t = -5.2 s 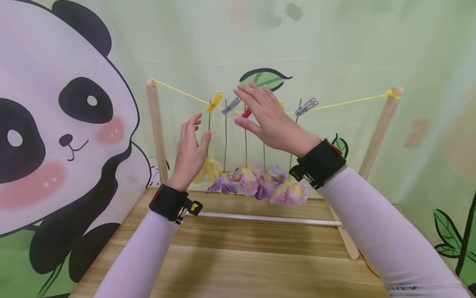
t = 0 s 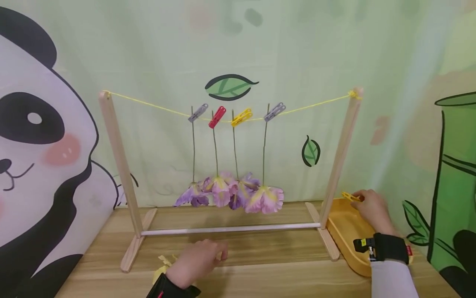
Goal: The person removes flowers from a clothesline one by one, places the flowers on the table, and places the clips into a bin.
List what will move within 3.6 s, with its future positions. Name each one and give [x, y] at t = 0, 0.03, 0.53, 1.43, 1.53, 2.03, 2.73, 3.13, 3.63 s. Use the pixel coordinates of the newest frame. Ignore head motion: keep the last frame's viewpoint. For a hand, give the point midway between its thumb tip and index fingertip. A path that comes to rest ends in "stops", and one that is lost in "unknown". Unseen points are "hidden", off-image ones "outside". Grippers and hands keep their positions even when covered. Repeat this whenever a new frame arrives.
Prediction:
yellow clothespin: [351, 197] [351, 200] [349, 209] [344, 231] [344, 231] hidden hidden hidden hidden
yellow flower with stem: [165, 268] [165, 268] [167, 269] [177, 278] stops
left hand: [221, 253] [220, 253] [219, 259] [231, 231] [232, 228] [223, 207] [197, 180] [189, 164] unknown

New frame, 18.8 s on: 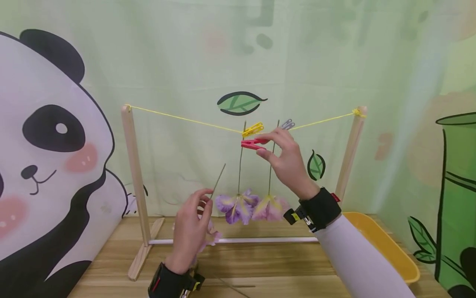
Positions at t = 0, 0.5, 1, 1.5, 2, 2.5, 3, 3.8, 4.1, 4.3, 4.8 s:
red clothespin: [253, 144] [284, 163] [310, 176] [361, 171] [372, 178] [362, 196] [356, 223] [345, 233] stops
pink flower with stem: [210, 234] [190, 238] [175, 239] [174, 256] [181, 259] [186, 261] stops
left hand: [212, 192] [218, 203] [223, 220] [228, 241] [232, 258] [233, 266] [233, 266] [234, 267] [242, 256] [247, 242] [244, 216]
right hand: [252, 146] [282, 165] [306, 177] [351, 173] [363, 179] [352, 196] [346, 220] [340, 222] [337, 212] [328, 207] [301, 195]

